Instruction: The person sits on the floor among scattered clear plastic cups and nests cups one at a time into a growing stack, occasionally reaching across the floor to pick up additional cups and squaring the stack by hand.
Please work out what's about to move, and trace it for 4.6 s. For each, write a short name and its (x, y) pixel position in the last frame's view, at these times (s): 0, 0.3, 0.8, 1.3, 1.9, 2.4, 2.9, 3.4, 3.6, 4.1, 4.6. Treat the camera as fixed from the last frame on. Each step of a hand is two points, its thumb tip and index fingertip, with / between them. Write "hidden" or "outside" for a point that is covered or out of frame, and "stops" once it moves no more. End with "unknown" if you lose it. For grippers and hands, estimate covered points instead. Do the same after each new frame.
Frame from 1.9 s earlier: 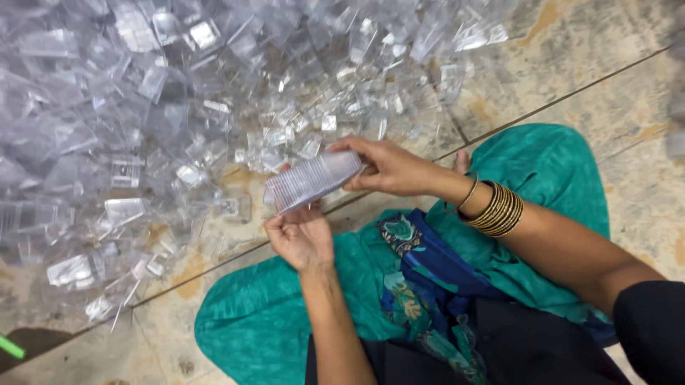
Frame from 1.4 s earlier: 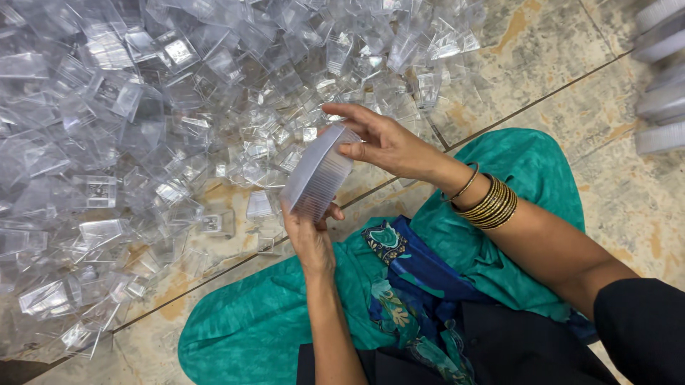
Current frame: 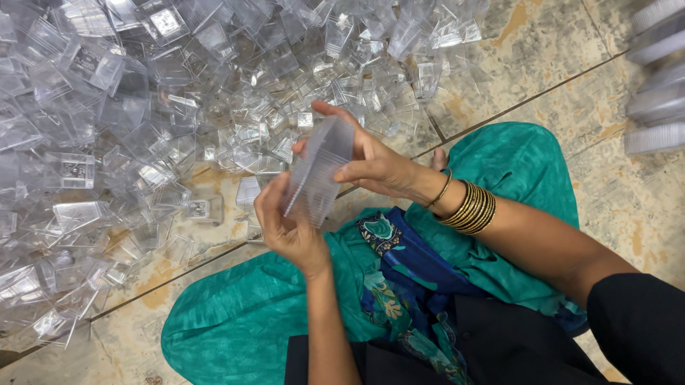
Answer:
long stack of nested clear plastic cups: (319, 171) (329, 172) (377, 181) (640, 180) (634, 158) stops
stack of nested clear plastic cups: hidden hidden hidden hidden hidden hidden (224, 4) (277, 192) (263, 193) (256, 191) (286, 189)
small bunch of clear plastic cups: hidden hidden hidden hidden hidden hidden hidden hidden hidden (215, 50) (272, 134)
left hand: (303, 193)/(285, 179) (318, 193)/(307, 187) (311, 218)/(278, 185) (321, 170)/(312, 158) (293, 182)/(295, 173) (281, 173)/(284, 165) (262, 168)/(268, 162) (248, 160)/(278, 153) (224, 178)/(265, 166) (218, 182)/(250, 170) (247, 171)/(294, 169)
right hand: (335, 179)/(314, 104) (368, 171)/(312, 105) (405, 220)/(380, 160) (616, 172)/(661, 166) (545, 135)/(554, 124) (333, 144)/(318, 124) (220, 32)/outside (251, 134)/(230, 120) (195, 37)/(164, 40) (218, 69)/(206, 45) (290, 130)/(265, 108)

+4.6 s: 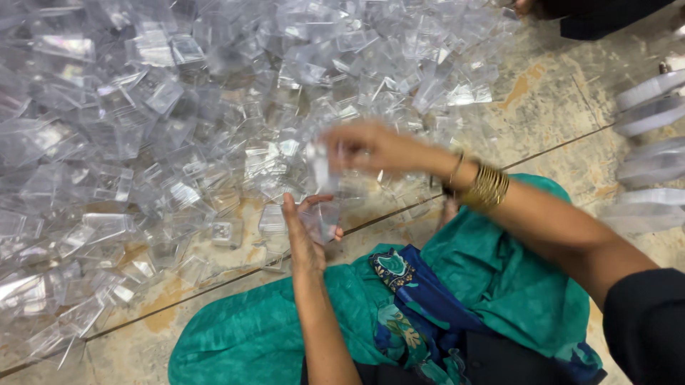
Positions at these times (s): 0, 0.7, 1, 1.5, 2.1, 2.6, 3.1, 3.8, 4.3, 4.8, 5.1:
stack of nested clear plastic cups: (320, 220) (321, 226) (325, 229) (331, 232) (336, 231) (338, 236) (329, 236) (323, 233) (324, 232) (315, 246) (297, 257)
clear plastic cup: hidden (333, 119) (344, 146) (333, 181) (335, 183) (332, 184) (341, 181) (343, 182) (348, 196) (377, 158) hidden
left hand: (285, 200)/(328, 201) (293, 199)/(323, 200) (297, 203)/(324, 197) (311, 207)/(327, 199) (317, 207)/(329, 200) (323, 210)/(334, 206) (312, 211)/(323, 202) (306, 208)/(315, 200) (308, 208)/(318, 201) (271, 220)/(322, 210) (250, 240)/(292, 231)
right hand: (340, 163)/(317, 140) (342, 118)/(338, 121) (350, 126)/(345, 138) (338, 175)/(325, 178) (339, 195)/(327, 187) (346, 175)/(338, 176) (347, 158)/(335, 162) (350, 175)/(332, 146) (351, 200)/(329, 179) (379, 178)/(369, 151) (390, 261)/(375, 243)

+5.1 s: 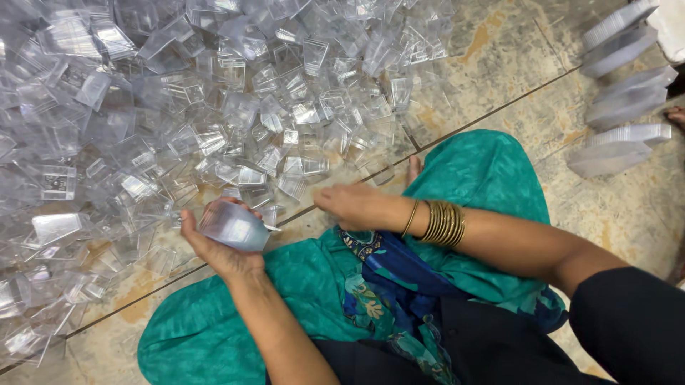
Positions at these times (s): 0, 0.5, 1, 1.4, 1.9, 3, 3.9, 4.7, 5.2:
stack of nested clear plastic cups: (234, 227) (208, 229) (267, 218) (227, 235) (226, 234) (243, 233) (238, 228) (214, 220) (270, 216)
left hand: (179, 214)/(228, 202) (148, 232)/(190, 206) (249, 191)/(266, 190) (184, 207)/(223, 207) (187, 212)/(216, 213) (200, 199)/(247, 206) (190, 195)/(236, 195) (154, 223)/(192, 200) (231, 187)/(264, 184)
right hand: (341, 224)/(324, 208) (285, 217)/(266, 209) (262, 189)/(244, 185) (269, 161)/(265, 157) (205, 179)/(199, 183) (241, 154)/(233, 151) (239, 146)/(228, 141) (282, 174)/(266, 173) (283, 150)/(286, 159)

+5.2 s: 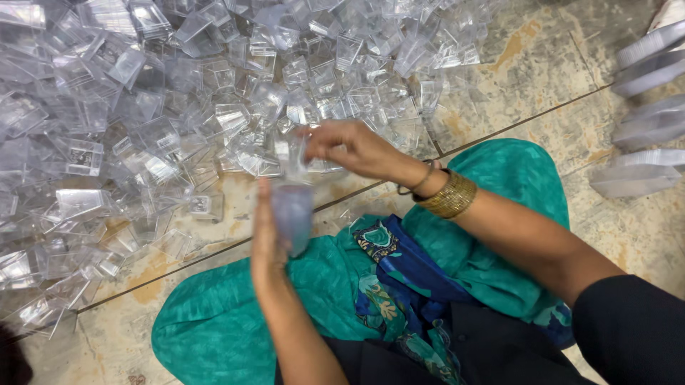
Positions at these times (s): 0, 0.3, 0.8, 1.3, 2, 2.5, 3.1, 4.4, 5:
stack of nested clear plastic cups: (291, 216) (307, 213) (300, 210) (305, 209) (310, 186) (315, 184) (319, 178) (324, 179) (325, 183)
left hand: (256, 184)/(287, 184) (282, 178)/(307, 187) (262, 179)/(308, 186) (268, 178)/(309, 184) (294, 181)/(290, 169) (260, 185)/(307, 194) (262, 183)/(307, 180) (305, 177)/(319, 172) (312, 176)/(318, 170)
right hand: (315, 154)/(315, 162) (363, 176)/(358, 163) (362, 164)/(367, 160) (334, 165)/(327, 153) (339, 135)/(332, 148) (342, 153)/(336, 163) (334, 144)/(317, 132) (330, 164)/(317, 111) (332, 170)/(316, 121)

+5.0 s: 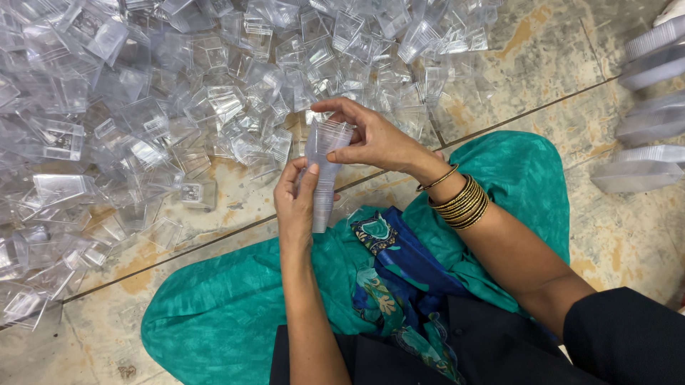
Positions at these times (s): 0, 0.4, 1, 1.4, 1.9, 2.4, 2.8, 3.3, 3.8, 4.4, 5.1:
left hand: (310, 166)/(316, 160) (303, 164)/(320, 165) (303, 161)/(316, 165) (300, 162)/(316, 165) (298, 171)/(317, 164) (304, 165)/(321, 171) (299, 178)/(313, 162) (302, 165)/(319, 173) (298, 172)/(318, 179) (293, 171)/(315, 180) (295, 165)/(318, 165)
right hand: (331, 161)/(315, 108) (332, 157)/(315, 108) (327, 167)/(311, 116) (328, 155)/(313, 108) (328, 161)/(313, 114) (331, 162)/(316, 119) (334, 156)/(317, 113) (327, 170)/(311, 123) (329, 171)/(311, 123) (332, 153)/(318, 112) (331, 161)/(315, 119)

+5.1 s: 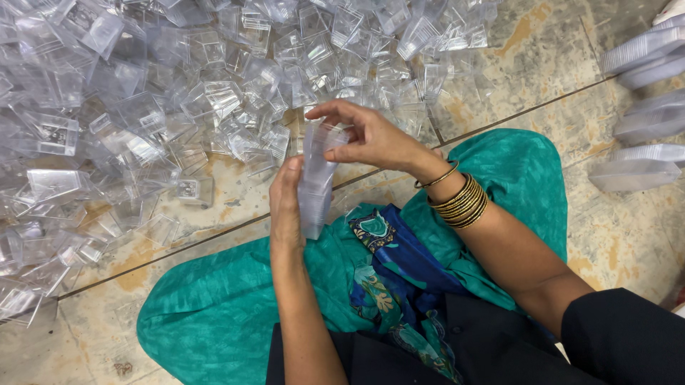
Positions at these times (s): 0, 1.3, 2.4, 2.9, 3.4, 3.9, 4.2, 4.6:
stack of nested clear plastic cups: (317, 180) (317, 173) (314, 165) (313, 165) (310, 166) (312, 166) (314, 164) (305, 179)
left hand: (292, 161)/(315, 161) (320, 173)/(315, 162) (327, 165)/(295, 147) (326, 165)/(308, 154) (311, 168)/(300, 162) (322, 167)/(304, 159) (327, 168)/(307, 163) (316, 169)/(296, 163)
right hand: (328, 157)/(311, 115) (337, 148)/(318, 107) (328, 158)/(308, 109) (331, 160)/(313, 109) (334, 147)/(324, 101) (328, 159)/(314, 118) (330, 162)/(314, 127) (343, 145)/(327, 108)

